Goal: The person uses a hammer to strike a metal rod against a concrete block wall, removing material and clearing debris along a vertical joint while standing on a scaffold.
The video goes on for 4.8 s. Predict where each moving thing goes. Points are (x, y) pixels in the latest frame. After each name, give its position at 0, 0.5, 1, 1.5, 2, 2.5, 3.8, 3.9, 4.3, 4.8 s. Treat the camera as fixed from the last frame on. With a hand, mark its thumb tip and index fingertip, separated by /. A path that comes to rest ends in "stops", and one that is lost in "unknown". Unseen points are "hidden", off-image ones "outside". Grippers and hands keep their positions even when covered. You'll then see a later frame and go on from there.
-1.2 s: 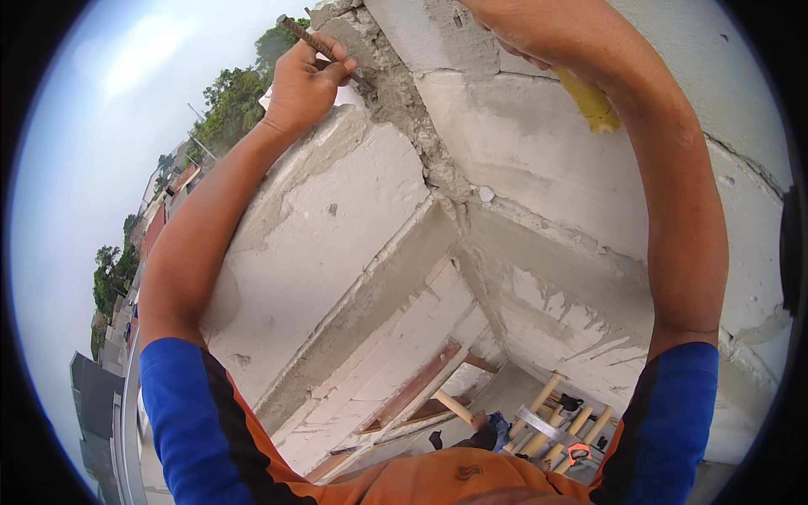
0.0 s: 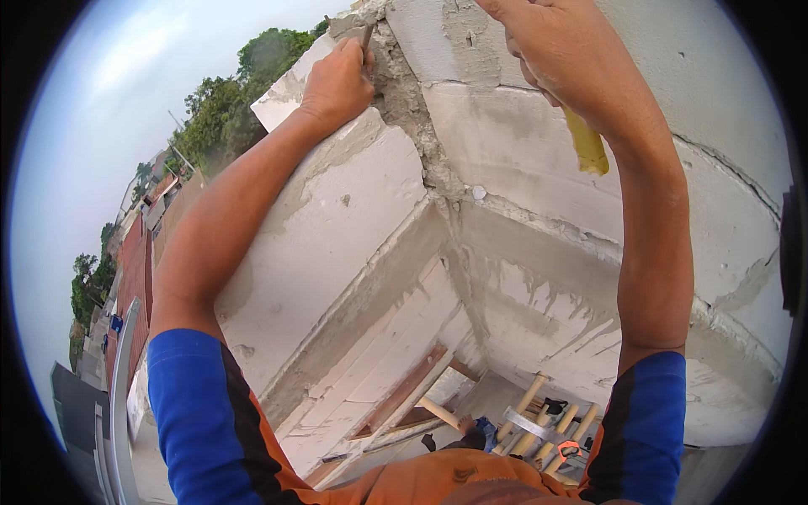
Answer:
claw hammer with yellow handle: (581, 133) (568, 32) (562, 33) (417, 2) (563, 127) (565, 100) (545, 39) (555, 62) (561, 221) (532, 251)
rusty metal rod: (366, 44) (343, 64) (330, 64) (346, 66) (354, 60) (353, 61) (360, 54) (379, 56) (387, 68) (365, 69)
left hand: (364, 70)/(364, 65) (365, 75)/(356, 69) (360, 76)/(350, 73) (369, 78)/(365, 75) (370, 77)/(366, 76) (372, 77)/(368, 75) (381, 70)/(378, 56) (392, 74)/(391, 63) (394, 90)/(398, 88) (371, 89)/(375, 86)
right hand: outside/(498, 35) (577, 55)/(589, 90) (590, 76)/(602, 102) (434, 21)/(458, 47) (423, 10)/(449, 39) (428, 23)/(448, 26) (527, 60)/(541, 92) (547, 100)/(557, 121) (547, 259)/(545, 270) (525, 289)/(526, 299)

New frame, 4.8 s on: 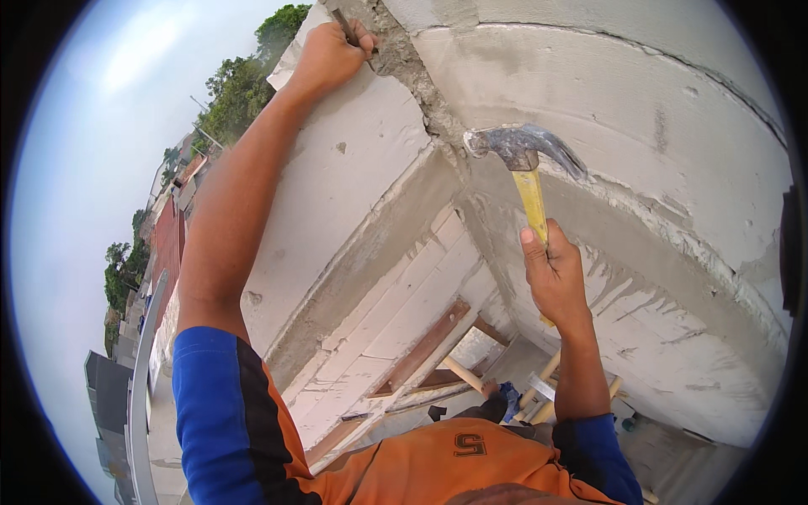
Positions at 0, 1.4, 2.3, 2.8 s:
claw hammer with yellow handle: (530, 196) (510, 139) (415, 216) (392, 173)
rusty metal rod: (350, 33) (363, 103) (360, 103) (360, 90)
left hand: (358, 50)/(362, 46) (381, 82)/(387, 77) (379, 83)/(378, 80) (377, 78)/(380, 76)
right hand: (523, 236)/(526, 248) (512, 191)/(525, 202) (442, 248)/(458, 233) (431, 206)/(452, 206)

